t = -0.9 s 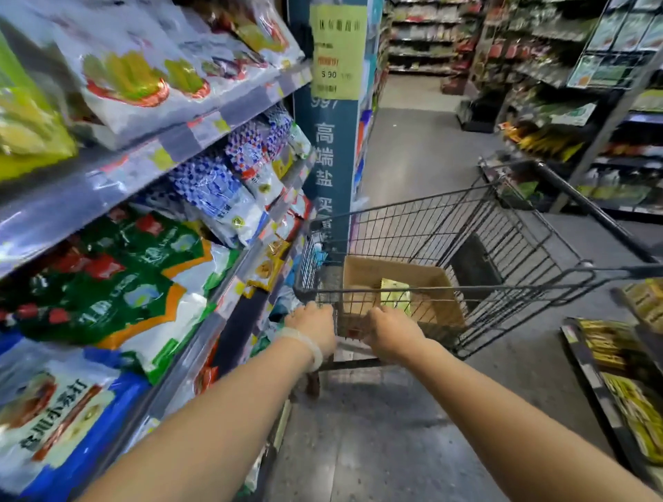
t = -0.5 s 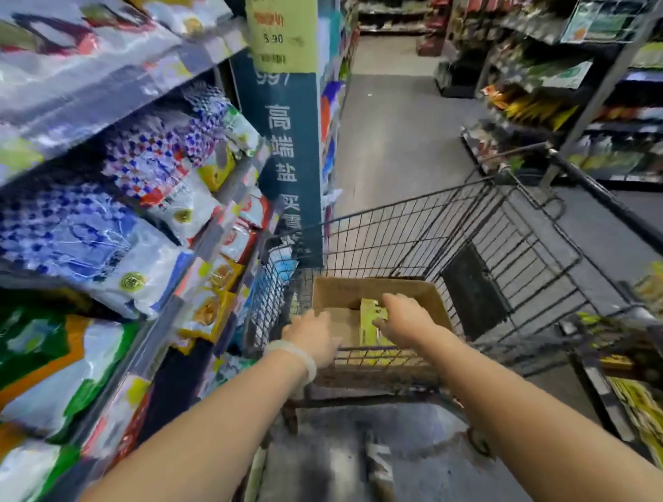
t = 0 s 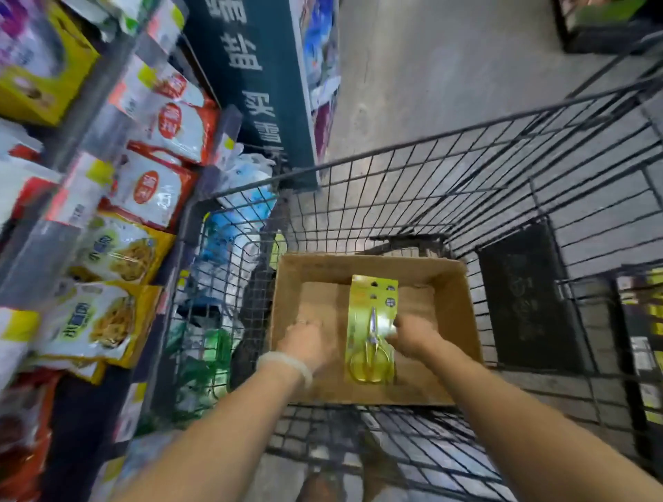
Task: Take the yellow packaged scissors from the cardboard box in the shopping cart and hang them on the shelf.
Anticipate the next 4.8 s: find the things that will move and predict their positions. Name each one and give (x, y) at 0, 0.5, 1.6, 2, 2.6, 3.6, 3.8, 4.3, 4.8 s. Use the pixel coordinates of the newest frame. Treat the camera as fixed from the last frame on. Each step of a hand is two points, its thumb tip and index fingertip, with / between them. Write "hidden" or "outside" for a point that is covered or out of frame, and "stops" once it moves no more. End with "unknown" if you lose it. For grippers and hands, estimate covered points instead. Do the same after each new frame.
yellow packaged scissors: (372, 331) (372, 331) (327, 317) (322, 317) (275, 285) hidden hidden hidden hidden
yellow packaged scissors: hidden (374, 288) (369, 332) (371, 330) (342, 261) hidden hidden hidden hidden
left hand: (333, 343)/(318, 325) (337, 344)/(325, 331) (321, 326)/(300, 313) (320, 325)/(289, 311) (277, 304)/(247, 299) unknown
right hand: (383, 334)/(390, 324) (387, 343)/(398, 336) (362, 341)/(377, 344) (363, 343)/(382, 342) (342, 293)/(338, 278) unknown

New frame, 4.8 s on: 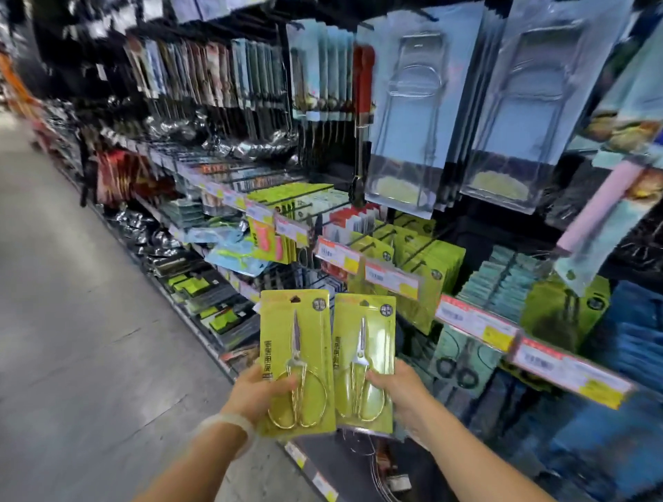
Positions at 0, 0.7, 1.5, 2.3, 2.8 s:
yellow packaged scissors: (296, 362) (279, 305) (295, 325) (339, 301) (346, 300)
yellow packaged scissors: (364, 362) (335, 304) (354, 270) hidden hidden
left hand: (302, 379)/(290, 359) (274, 317)/(279, 306) (287, 327)/(286, 312) (324, 296)/(328, 302) (332, 299)/(333, 298)
right hand: (363, 377)/(367, 362) (329, 313)/(341, 312) (325, 310)/(332, 321) (346, 303)/(353, 298) (352, 301)/(364, 304)

